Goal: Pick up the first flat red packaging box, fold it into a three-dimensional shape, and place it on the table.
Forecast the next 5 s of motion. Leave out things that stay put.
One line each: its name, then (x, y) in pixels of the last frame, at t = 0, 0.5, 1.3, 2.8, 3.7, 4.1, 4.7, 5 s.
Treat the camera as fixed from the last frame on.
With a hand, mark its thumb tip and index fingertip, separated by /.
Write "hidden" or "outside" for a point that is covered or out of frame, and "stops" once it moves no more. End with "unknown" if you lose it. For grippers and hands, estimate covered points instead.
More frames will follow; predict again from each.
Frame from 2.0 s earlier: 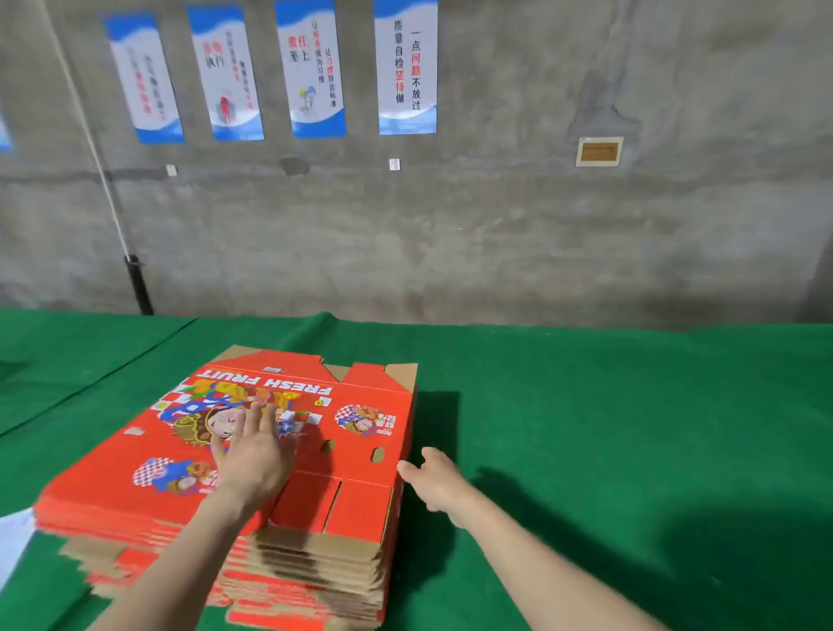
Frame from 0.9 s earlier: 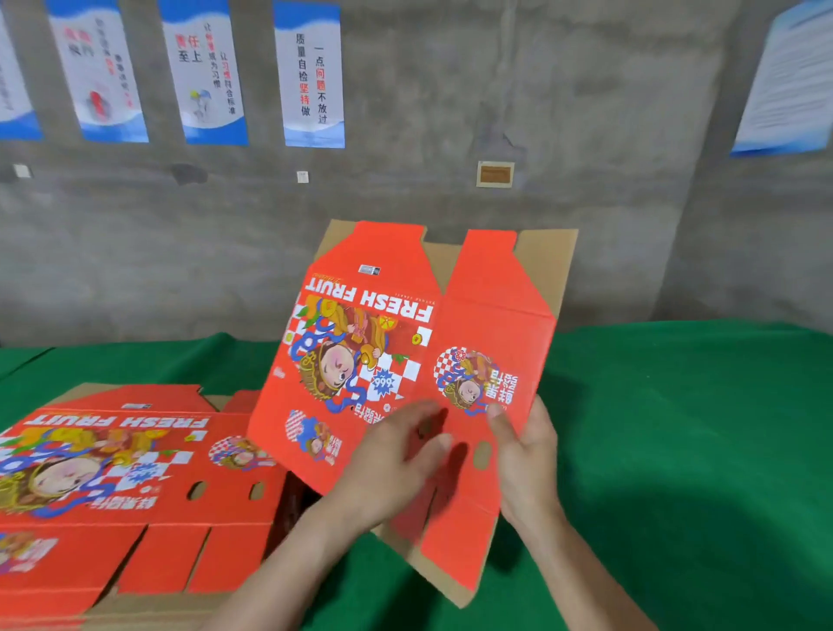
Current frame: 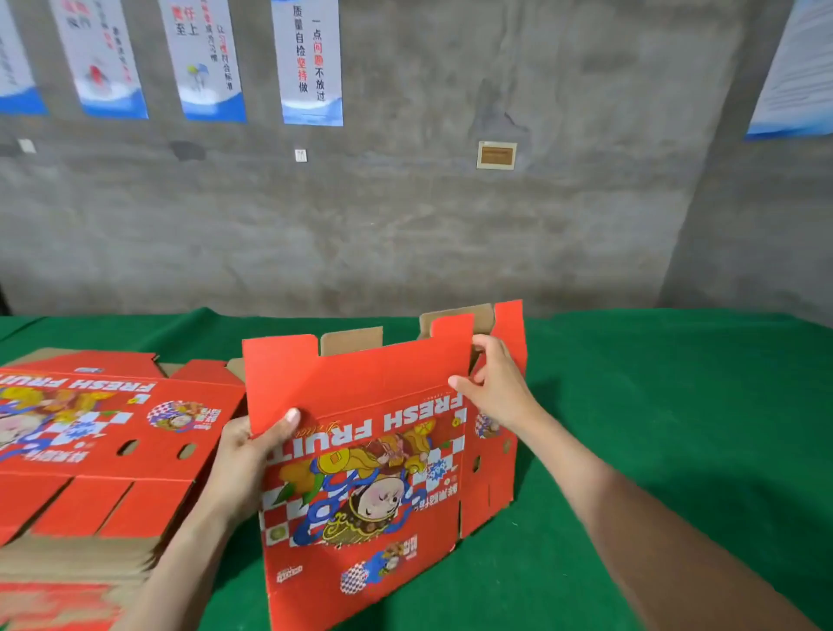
red fruit packaging box: (384, 468) (383, 477) (401, 480) (415, 490) (414, 490) (417, 494) stops
left hand: (298, 416)/(310, 422) (295, 427)/(286, 383) (309, 453)/(313, 451) (356, 408)/(354, 343) (362, 390)/(359, 353) (357, 399)/(359, 350) (371, 422)/(362, 377) (376, 429)/(357, 382)
right hand: (449, 378)/(466, 342) (449, 389)/(458, 389) (497, 377)/(504, 442) (500, 427)/(467, 348) (478, 412)/(460, 387) (487, 406)/(471, 409) (463, 420)/(472, 380) (457, 427)/(468, 379)

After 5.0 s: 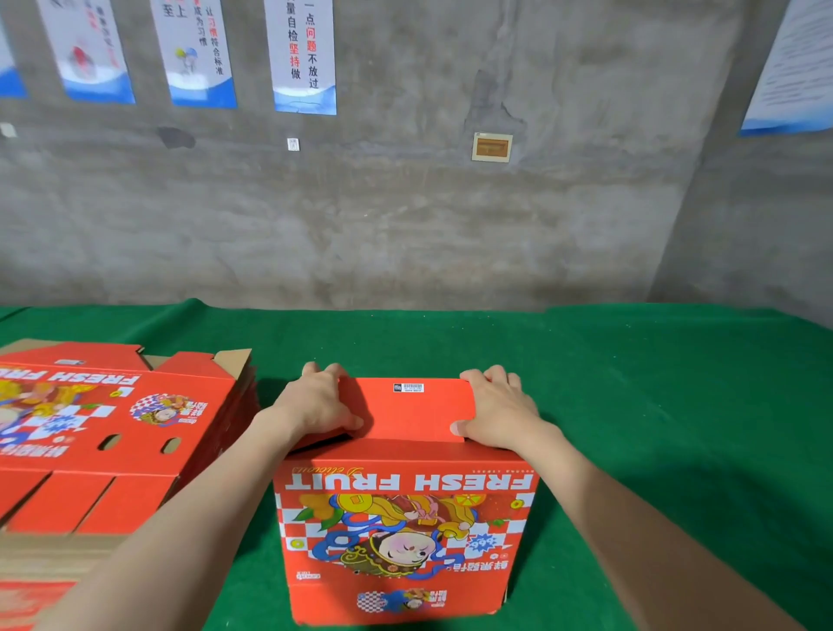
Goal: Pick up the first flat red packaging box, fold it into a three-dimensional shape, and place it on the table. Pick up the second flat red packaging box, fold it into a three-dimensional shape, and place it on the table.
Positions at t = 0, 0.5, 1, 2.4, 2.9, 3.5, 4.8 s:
red fruit packaging box: (406, 494) (405, 492) (379, 444) (517, 418) (576, 366) (570, 343) (570, 343)
red fruit packaging box: (98, 427) (98, 427) (98, 427) (98, 427) (98, 427) (98, 427) (139, 422)
left hand: (365, 424)/(345, 376) (335, 401)/(323, 414) (266, 341)/(273, 361) (497, 409)/(494, 387) (530, 349)/(539, 329) (457, 381)/(457, 372) (89, 457)/(72, 450)
right hand: (446, 421)/(459, 373) (503, 366)/(501, 370) (502, 380)/(485, 371) (497, 520)/(472, 463) (560, 435)/(546, 395) (525, 394)/(526, 379) (354, 397)/(349, 395)

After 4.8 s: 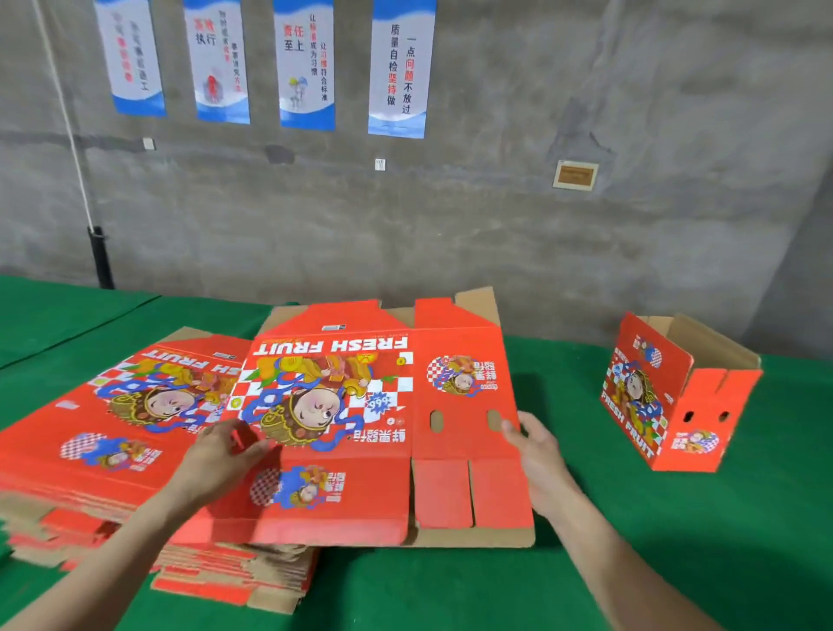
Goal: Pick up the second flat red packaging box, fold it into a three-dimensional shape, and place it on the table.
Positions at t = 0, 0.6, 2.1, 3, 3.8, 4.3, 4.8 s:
red fruit packaging box: (364, 423) (567, 423) (533, 478) (575, 545) (541, 532) (534, 527) (530, 517)
left hand: (265, 442)/(248, 434) (529, 388)/(497, 333) (422, 344)/(442, 354) (477, 452)/(496, 472) (481, 455)/(458, 420) (473, 457)/(502, 418) (477, 444)/(507, 406)
right hand: (498, 421)/(491, 418) (676, 464)/(665, 449) (696, 387)/(680, 390) (739, 504)/(719, 501) (664, 486)/(670, 426) (600, 445)/(614, 387) (600, 462)/(621, 386)

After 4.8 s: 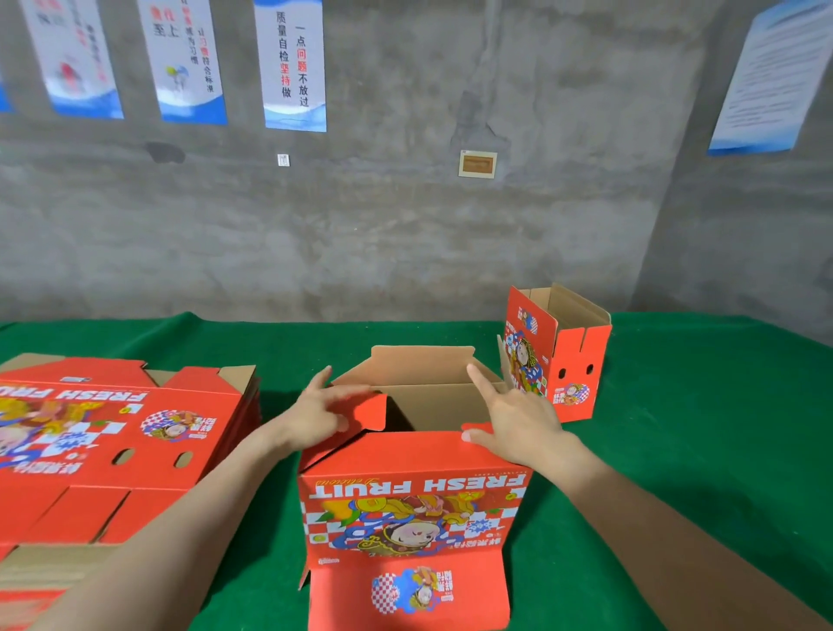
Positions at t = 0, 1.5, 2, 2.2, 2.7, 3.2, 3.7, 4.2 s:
red fruit packaging box: (414, 488) (394, 525) (394, 531) (395, 528) (398, 522) (397, 453) (410, 413) (444, 425)
left hand: (344, 427)/(374, 386) (316, 424)/(321, 401) (348, 446)/(329, 402) (350, 450)/(323, 409) (308, 405)/(308, 420) (283, 383)/(303, 406) (302, 470)/(325, 409) (398, 439)/(380, 405)
right hand: (457, 424)/(472, 352) (465, 400)/(472, 386) (443, 437)/(451, 395) (439, 441)/(452, 398) (494, 389)/(497, 404) (507, 402)/(485, 396) (500, 413)/(489, 401) (441, 497)/(457, 482)

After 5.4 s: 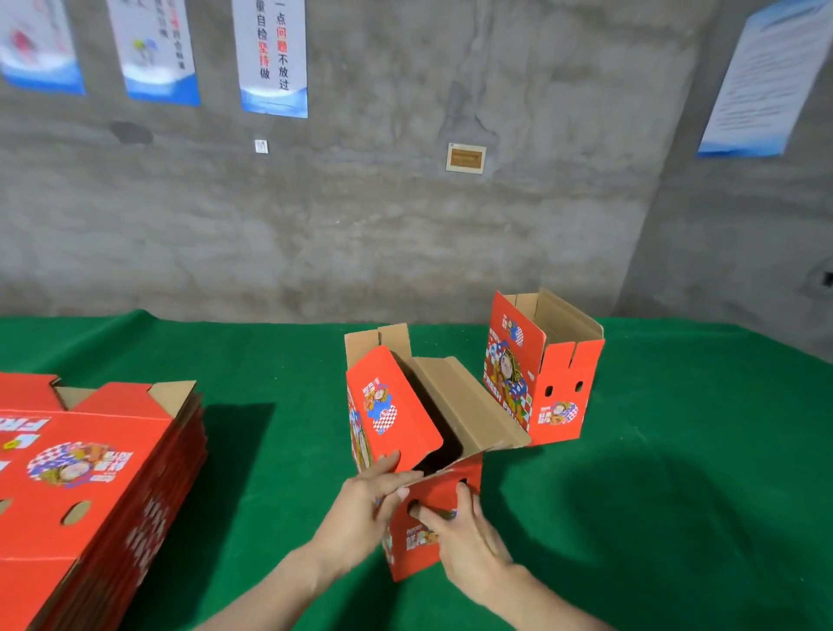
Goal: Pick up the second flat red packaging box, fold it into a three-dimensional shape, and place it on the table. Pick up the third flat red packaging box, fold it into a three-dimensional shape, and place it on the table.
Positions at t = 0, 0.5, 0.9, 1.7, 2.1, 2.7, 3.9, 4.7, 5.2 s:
red fruit packaging box: (416, 449) (522, 361) (526, 360) (511, 368) stops
red fruit packaging box: (65, 475) (65, 475) (65, 475) outside outside (181, 528) (355, 446) (367, 477) (392, 467)
left hand: (405, 487)/(423, 469) (499, 422)/(495, 396) (437, 400)/(421, 376) (133, 418)/(95, 401) (107, 517)/(70, 486) (99, 589)/(105, 525) (214, 429)/(229, 423) (173, 430)/(174, 383) (221, 398)/(230, 387)
right hand: (449, 536)/(411, 498) (500, 462)/(488, 423) (513, 436)/(505, 396) (482, 452)/(474, 456) (322, 484)/(326, 480) (290, 499)/(297, 512) (297, 484)/(296, 429) (440, 360)/(451, 388) (505, 346)/(506, 370)

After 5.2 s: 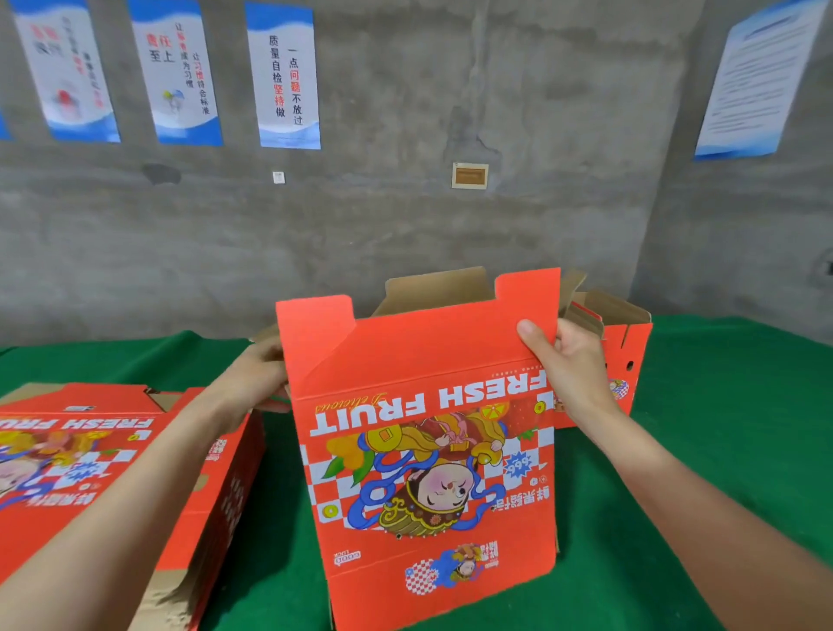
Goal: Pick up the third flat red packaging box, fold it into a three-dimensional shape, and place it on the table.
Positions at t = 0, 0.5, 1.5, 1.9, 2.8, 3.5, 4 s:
red fruit packaging box: (427, 449) (430, 492) (417, 509) (417, 511) (417, 509) (417, 517) (417, 518)
left hand: (314, 372)/(320, 363) (310, 408)/(307, 388) (339, 445)/(312, 386) (353, 407)/(355, 381) (346, 423)/(351, 380) (377, 439)/(351, 395) (379, 443)/(350, 405)
right hand: (520, 318)/(521, 341) (538, 389)/(538, 444) (421, 431)/(425, 377) (417, 448)/(435, 386) (483, 426)/(476, 433) (458, 431)/(467, 393) (455, 433)/(466, 395)

